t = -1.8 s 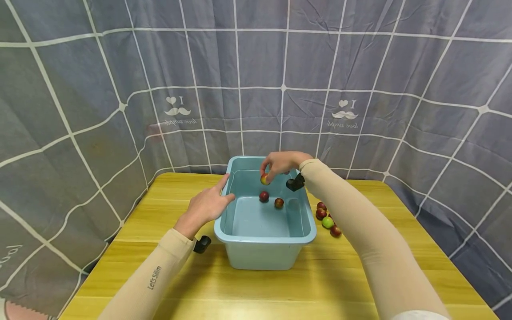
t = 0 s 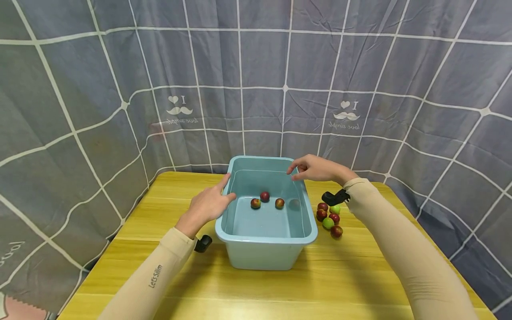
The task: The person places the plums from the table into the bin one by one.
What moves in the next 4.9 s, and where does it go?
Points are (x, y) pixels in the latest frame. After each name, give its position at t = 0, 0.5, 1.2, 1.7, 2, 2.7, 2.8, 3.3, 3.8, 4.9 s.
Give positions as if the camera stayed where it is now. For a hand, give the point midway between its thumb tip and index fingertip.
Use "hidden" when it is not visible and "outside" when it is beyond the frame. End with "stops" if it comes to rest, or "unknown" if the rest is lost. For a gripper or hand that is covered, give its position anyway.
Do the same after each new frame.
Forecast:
right hand: (287, 177) (311, 177) (332, 188) (340, 202) (340, 211) (337, 224) stops

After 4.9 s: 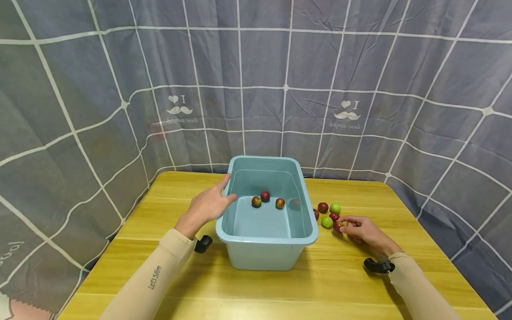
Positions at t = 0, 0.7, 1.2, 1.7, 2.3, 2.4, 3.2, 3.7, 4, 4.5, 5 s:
red plum with yellow patch: (338, 226) (334, 208) (324, 187) (316, 173) (301, 167) (298, 166) (286, 172) (281, 175) (282, 178) (280, 229) (280, 229)
right hand: (337, 226) (333, 208) (325, 187) (313, 174) (297, 169) (294, 169) (278, 174) (274, 177) (273, 179) (280, 177) (305, 176)

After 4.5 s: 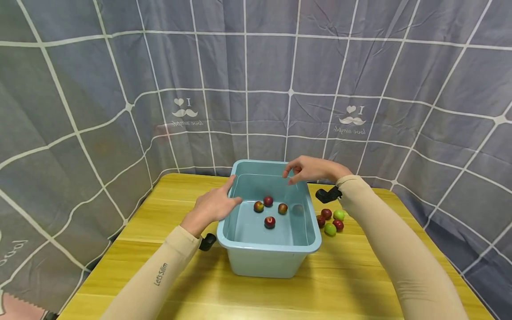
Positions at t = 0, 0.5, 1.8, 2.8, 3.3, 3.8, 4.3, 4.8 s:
right hand: (283, 182) (309, 181) (339, 201) (338, 211) (336, 213) (336, 215) (337, 214) (339, 209)

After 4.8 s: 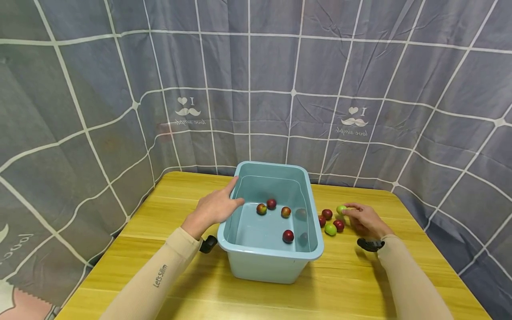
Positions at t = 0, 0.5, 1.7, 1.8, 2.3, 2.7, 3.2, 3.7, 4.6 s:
green plum: (342, 210) (340, 196) (315, 175) (312, 175) (293, 178) (282, 181) (275, 213) stops
right hand: (341, 209) (339, 196) (313, 175) (310, 175) (289, 178) (279, 182) (278, 183) (297, 180) (328, 190)

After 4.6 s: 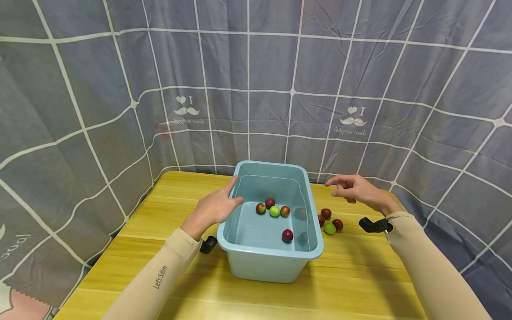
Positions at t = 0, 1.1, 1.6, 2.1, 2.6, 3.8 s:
right hand: (327, 190) (340, 213) (340, 221) (337, 222) (336, 223) (339, 220)

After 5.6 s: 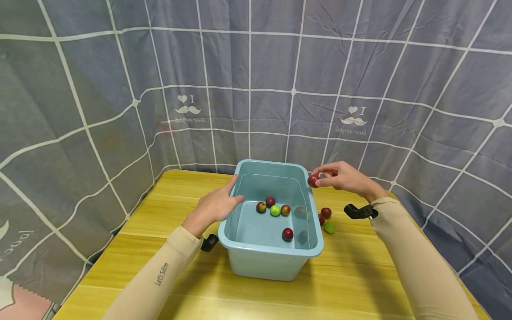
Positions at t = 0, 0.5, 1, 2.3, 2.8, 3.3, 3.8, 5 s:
dark red plum: (314, 180) (296, 182) (284, 187) (275, 223) stops
right hand: (312, 180) (293, 182) (280, 188) (284, 190) (305, 184) (327, 185) (334, 196) (329, 208)

